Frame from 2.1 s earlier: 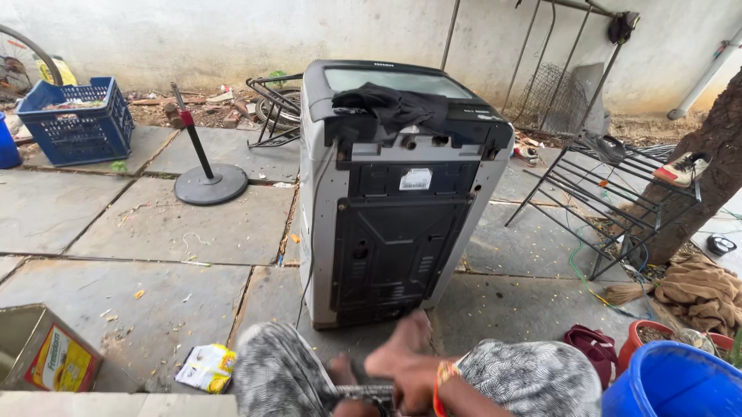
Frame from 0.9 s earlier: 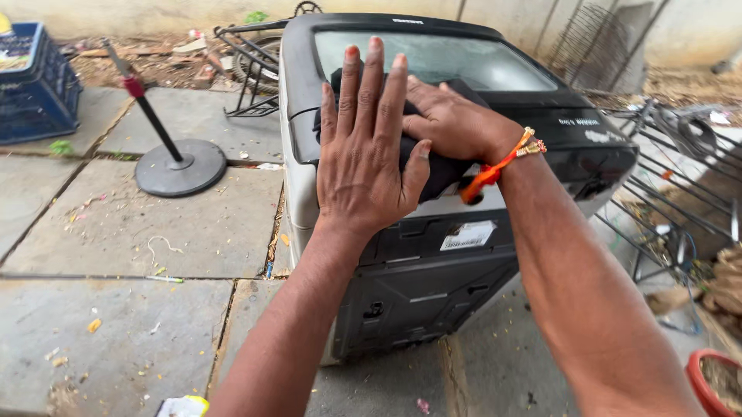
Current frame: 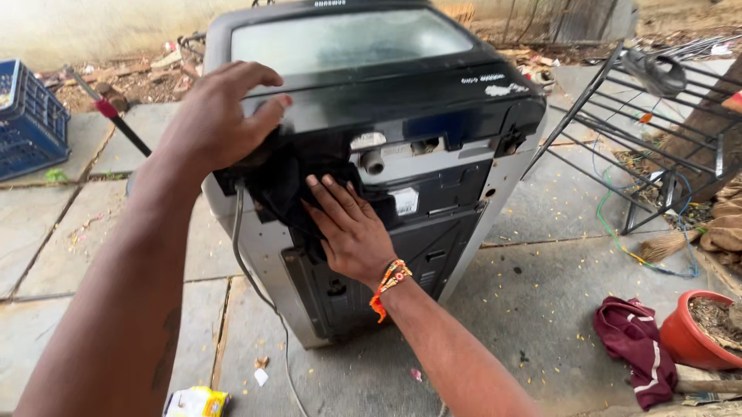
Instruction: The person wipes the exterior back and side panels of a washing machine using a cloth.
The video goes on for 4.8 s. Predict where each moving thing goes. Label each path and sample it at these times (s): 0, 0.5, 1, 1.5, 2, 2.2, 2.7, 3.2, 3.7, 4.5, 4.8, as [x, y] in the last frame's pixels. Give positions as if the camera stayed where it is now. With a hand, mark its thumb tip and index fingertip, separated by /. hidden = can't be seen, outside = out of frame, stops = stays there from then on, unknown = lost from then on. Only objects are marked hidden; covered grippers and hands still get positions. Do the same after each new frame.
black cloth: [311, 191] [267, 224] [223, 133] [297, 214] [296, 238] [316, 259] [367, 341] [361, 310] [303, 244] [269, 277] [269, 276]
left hand: [279, 105]/[272, 86] [297, 104]/[287, 82] [255, 80]/[273, 83] [285, 95]/[277, 108] [295, 121]/[274, 116] [292, 116]/[263, 122] [285, 109]/[261, 119] [286, 108]/[261, 122] [282, 109]/[259, 123] [279, 106]/[259, 128] [277, 105]/[252, 129]
right hand: [325, 235]/[304, 200] [321, 235]/[319, 196] [406, 50]/[410, 30] [341, 249]/[331, 221] [333, 269]/[327, 238] [350, 286]/[355, 255] [386, 311]/[387, 298] [402, 285]/[399, 278] [336, 264]/[336, 238] [319, 278]/[316, 253] [324, 280]/[313, 251]

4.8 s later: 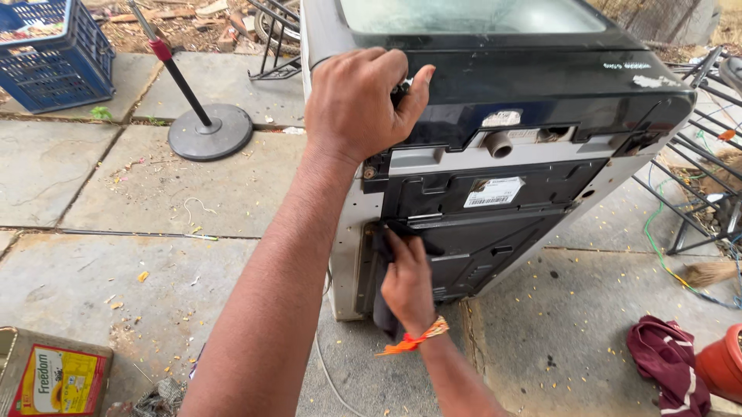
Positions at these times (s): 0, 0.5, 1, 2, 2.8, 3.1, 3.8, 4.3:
black cloth: [394, 255] [385, 183] [412, 222] [419, 188] [422, 191] [379, 231] [383, 223] [375, 236]
right hand: [402, 260]/[395, 229] [375, 201]/[392, 172] [397, 245]/[393, 215] [400, 215]/[395, 179] [431, 215]/[418, 184] [397, 217]/[395, 180] [367, 261]/[366, 224] [334, 249]/[337, 213]

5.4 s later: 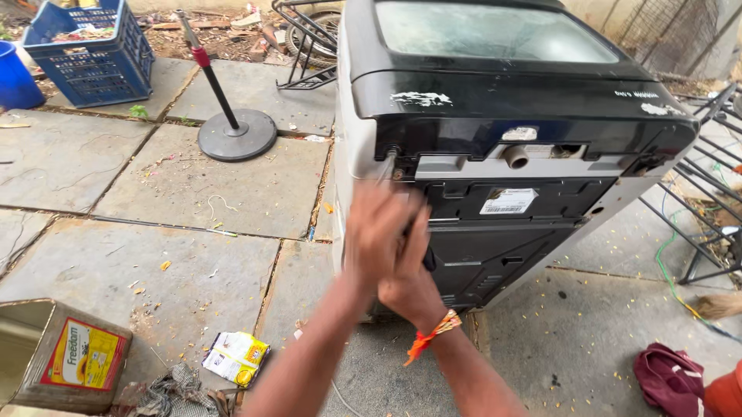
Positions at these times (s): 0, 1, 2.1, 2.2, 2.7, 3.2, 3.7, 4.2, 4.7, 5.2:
black cloth: [412, 232] [392, 241] [343, 272] [345, 275] [351, 250] [349, 246] [348, 277] [343, 281] [345, 271] [365, 273]
left hand: [422, 215]/[414, 206] [416, 251]/[380, 225] [344, 270]/[339, 249] [346, 275]/[330, 253] [366, 255]/[331, 233] [367, 250]/[332, 227] [357, 288]/[330, 267] [351, 280]/[330, 261] [359, 270]/[326, 250] [404, 293]/[403, 262]
right hand: [383, 267]/[415, 218] [461, 85]/[463, 65] [441, 86]/[446, 97] [439, 86]/[445, 97] [444, 84]/[450, 96] [445, 84]/[458, 108] [447, 84]/[463, 107] [447, 81]/[462, 110] [445, 85]/[460, 112] [451, 81]/[462, 108]

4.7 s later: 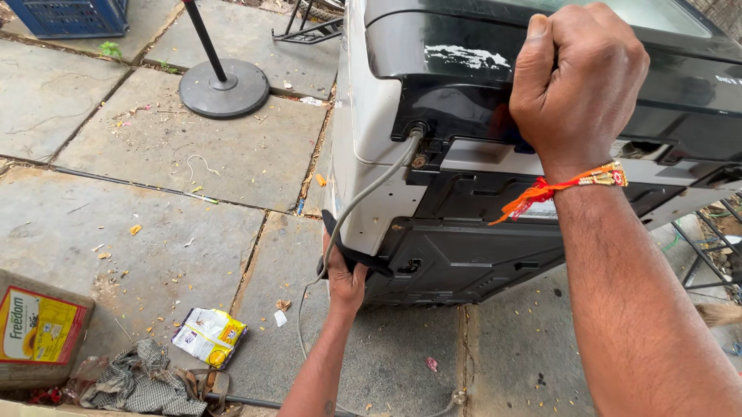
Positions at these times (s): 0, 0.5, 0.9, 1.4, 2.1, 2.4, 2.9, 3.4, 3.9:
black cloth: [351, 255] [375, 260] [370, 282] [418, 271] [478, 382] [488, 310] [530, 250] [513, 253] [449, 251]
left hand: [367, 255]/[331, 228] [417, 287]/[421, 254] [398, 297]/[391, 264] [423, 287]/[416, 246] [508, 410]/[524, 361] [514, 198]/[552, 150] [492, 168]/[514, 122] [483, 169]/[505, 125] [490, 169]/[512, 125]
right hand: [548, 28]/[556, 72] [558, 23]/[559, 67] [556, 31]/[558, 65] [592, 67]/[588, 50] [483, 350]/[462, 333] [536, 316]/[513, 289] [525, 247]/[545, 247] [513, 263]/[519, 243] [455, 260]/[449, 241]

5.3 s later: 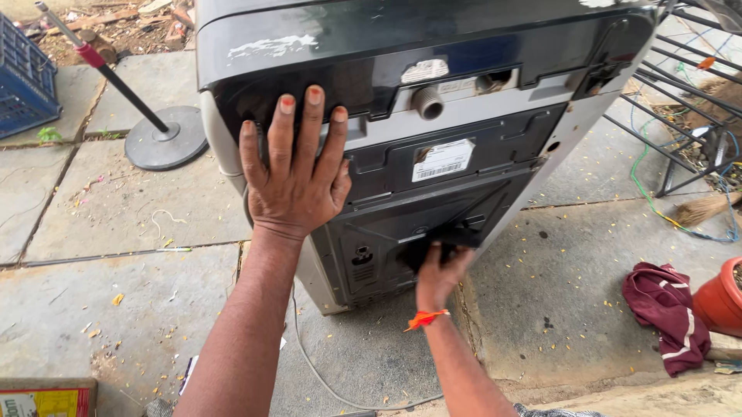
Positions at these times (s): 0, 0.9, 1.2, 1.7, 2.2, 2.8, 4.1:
black cloth: [437, 247] [357, 280] [378, 304] [375, 274] [339, 281] [363, 270] [347, 280]
left hand: [343, 154]/[340, 110] [340, 154]/[340, 111] [336, 153]/[339, 110] [335, 155]/[341, 112] [334, 153]/[337, 114] [325, 154]/[328, 114] [327, 156]/[331, 113]
right hand: [435, 245]/[460, 232] [370, 288]/[362, 279] [388, 298]/[392, 286] [379, 277]/[386, 275] [350, 263]/[360, 253] [367, 285]/[358, 264] [378, 270]/[373, 258]

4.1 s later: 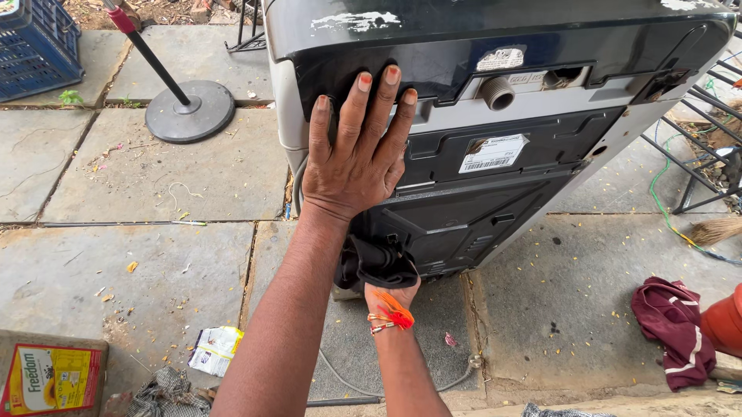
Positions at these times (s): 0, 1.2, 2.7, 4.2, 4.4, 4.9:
black cloth: [373, 264] [367, 282] [428, 202] [539, 203] [510, 229] [525, 223]
left hand: [391, 136]/[404, 93] [388, 136]/[405, 93] [397, 135]/[409, 90] [384, 149]/[385, 97] [382, 149]/[382, 97] [386, 153]/[376, 105]
right hand: [405, 257]/[401, 245] [386, 271]/[395, 249] [379, 239]/[381, 212] [552, 202]/[574, 184] [525, 226]/[539, 214] [538, 218]/[549, 212]

